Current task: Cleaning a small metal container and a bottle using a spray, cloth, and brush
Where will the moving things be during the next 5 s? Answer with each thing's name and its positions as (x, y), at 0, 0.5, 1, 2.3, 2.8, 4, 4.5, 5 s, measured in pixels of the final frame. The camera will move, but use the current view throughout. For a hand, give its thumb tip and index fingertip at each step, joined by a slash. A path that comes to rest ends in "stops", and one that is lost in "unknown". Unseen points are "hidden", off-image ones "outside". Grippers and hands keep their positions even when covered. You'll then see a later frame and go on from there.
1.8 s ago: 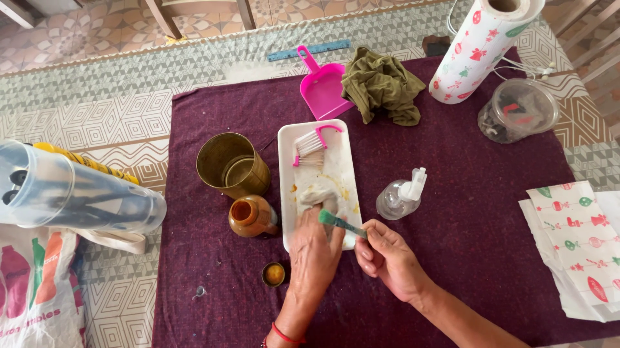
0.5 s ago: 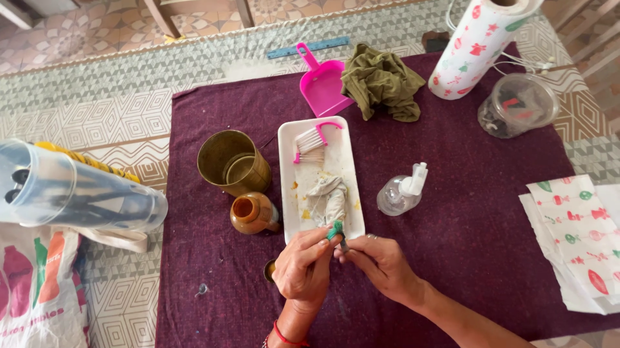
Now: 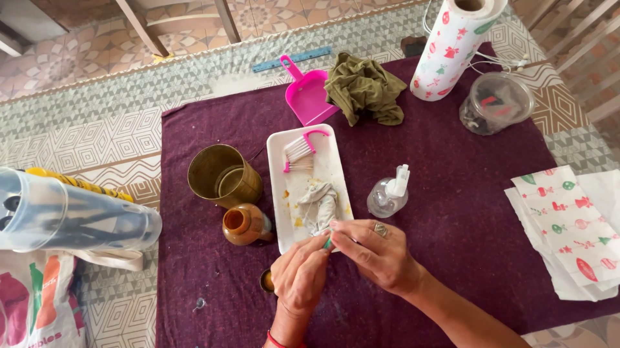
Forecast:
small teal-bristled brush: (328, 244) (340, 241) (343, 237) (347, 236) (346, 240) (354, 232) (347, 230) (342, 230)
left hand: (326, 252)/(326, 250) (338, 247)/(328, 260) (337, 242)/(333, 233) (330, 238)/(327, 235) (350, 248)/(343, 234) (341, 239)/(349, 226) (345, 235)/(343, 229) (344, 241)/(346, 237)
right hand: (347, 247)/(333, 237) (350, 248)/(350, 244) (347, 245)/(351, 241) (352, 241)/(360, 239) (350, 255)/(356, 252) (361, 240)/(368, 239) (358, 242)/(368, 225) (357, 248)/(350, 232)

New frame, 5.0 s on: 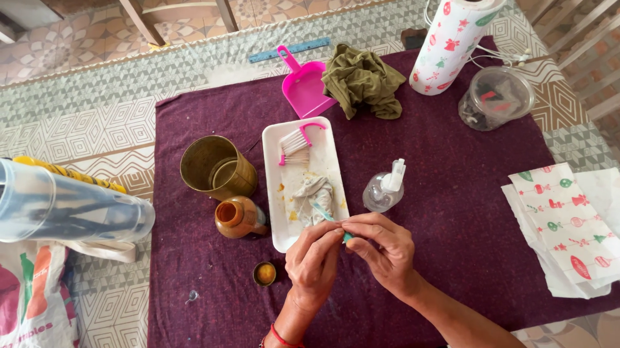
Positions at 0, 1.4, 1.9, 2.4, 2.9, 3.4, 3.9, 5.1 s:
small teal-bristled brush: (336, 224) (339, 229) (330, 227) (347, 241) (350, 243) (350, 240) (343, 235) (320, 224)
left hand: (337, 235)/(339, 232) (340, 237)/(324, 239) (340, 258)/(340, 252) (342, 242)/(329, 246) (344, 241)/(333, 252) (344, 243)/(332, 252) (339, 237)/(326, 233) (318, 226)/(295, 218)
right hand: (351, 243)/(344, 226) (339, 257)/(345, 229) (356, 250)/(348, 234) (343, 258)/(346, 235) (343, 258)/(345, 233) (338, 260)/(345, 234) (347, 248)/(346, 237) (361, 198)/(398, 154)

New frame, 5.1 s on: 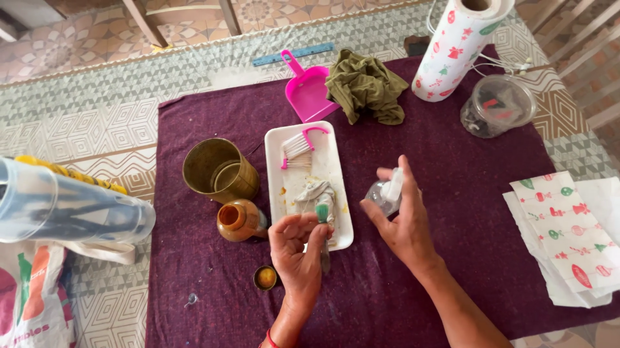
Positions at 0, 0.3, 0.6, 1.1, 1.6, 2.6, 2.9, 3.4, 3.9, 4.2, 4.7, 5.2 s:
small teal-bristled brush: (323, 227) (313, 218) (315, 226) (320, 229) (322, 229) (326, 229) (331, 220) (333, 220) (333, 222) (331, 222) (320, 223) (317, 213)
clear spray bottle: (385, 195) (370, 237) (363, 271) (366, 269) (367, 270) (369, 269) (370, 271) (371, 268) (372, 271) (374, 271) (387, 232) (397, 197)
left hand: (321, 229)/(298, 221) (318, 221)/(307, 216) (322, 223)/(305, 219) (327, 224)/(308, 237) (328, 223)/(312, 237) (332, 225)/(314, 238) (329, 227)/(304, 230) (331, 224)/(308, 235) (336, 230)/(335, 242) (333, 228)/(333, 243) (325, 220)/(311, 238) (317, 218)/(298, 234)
right hand: (364, 202)/(402, 159) (352, 239)/(351, 213) (339, 254)/(337, 247) (346, 243)/(345, 249) (349, 239)/(344, 237) (351, 238)/(350, 255) (352, 240)/(350, 263) (353, 239)/(341, 231) (349, 241)/(348, 249) (349, 241)/(350, 254) (381, 215)/(384, 196) (377, 201)/(422, 160)

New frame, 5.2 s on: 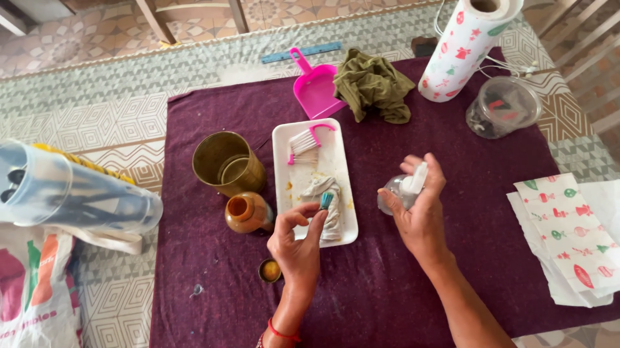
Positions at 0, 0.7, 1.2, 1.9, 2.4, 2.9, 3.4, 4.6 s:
stained white cloth: (323, 201) (333, 205) (327, 206) (330, 211) (321, 211) (329, 216) (349, 213) (349, 218)
left hand: (323, 212)/(305, 227) (310, 213)/(290, 224) (318, 216)/(302, 223) (327, 215)/(315, 227) (316, 224)/(305, 188) (311, 209)/(310, 186) (340, 223)/(343, 222) (345, 232)/(344, 233)
right hand: (383, 196)/(428, 157) (345, 190)/(349, 198) (330, 214)/(323, 204) (332, 210)/(336, 206) (328, 216)/(330, 211) (333, 209)/(331, 203) (358, 195)/(353, 203) (359, 200)/(356, 216)

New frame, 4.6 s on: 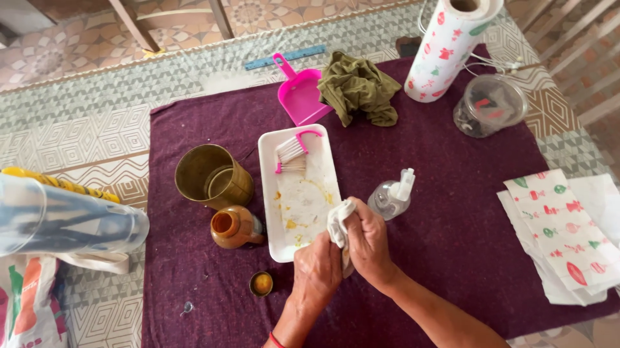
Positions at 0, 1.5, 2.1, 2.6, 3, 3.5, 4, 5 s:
small teal-bristled brush: hidden (326, 198) (337, 191) (321, 194) (329, 198) (323, 192) (325, 191) (294, 220)
stained white cloth: (340, 227) (321, 233) (335, 229) (319, 244) (331, 232) (330, 223) (328, 256) (302, 247)
left hand: (337, 242)/(336, 242) (318, 241)/(327, 243) (334, 241)/(332, 254) (313, 235)/(332, 237) (319, 242)/(322, 252) (334, 233)/(324, 253) (327, 264)/(331, 252) (302, 230)/(304, 242)
right hand: (348, 210)/(347, 226) (321, 225)/(314, 229) (339, 210)/(326, 218) (315, 235)/(306, 234) (339, 221)/(322, 206) (330, 215)/(322, 200) (334, 211)/(311, 203) (314, 242)/(320, 214)

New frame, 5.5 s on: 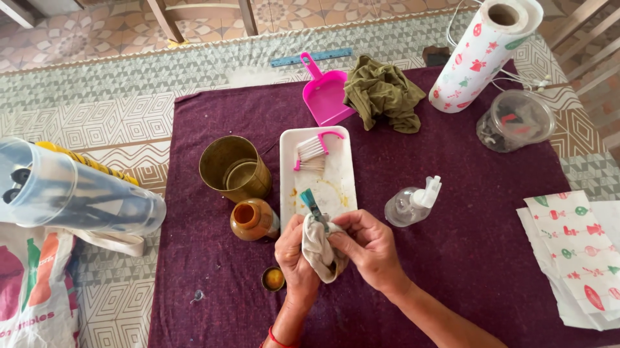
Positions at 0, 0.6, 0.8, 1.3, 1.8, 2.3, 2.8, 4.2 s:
small teal-bristled brush: (317, 214) (299, 217) (309, 213) (323, 213) (319, 212) (302, 211) (304, 208) (270, 203)
stained white cloth: (322, 248) (309, 247) (315, 244) (328, 250) (327, 247) (316, 248) (312, 243) (321, 240)
left hand: (320, 229)/(322, 244) (307, 226)/(306, 248) (320, 228)/(319, 225) (333, 232)/(338, 241) (327, 228)/(329, 242) (305, 220)/(311, 221) (311, 224)/(316, 229) (292, 231)/(299, 234)
right hand: (331, 236)/(335, 225) (320, 257)/(322, 255) (324, 252)/(327, 252) (339, 237)/(343, 235) (336, 237)/(338, 231) (325, 268)/(322, 240) (314, 270)/(312, 249) (374, 202)/(365, 214)

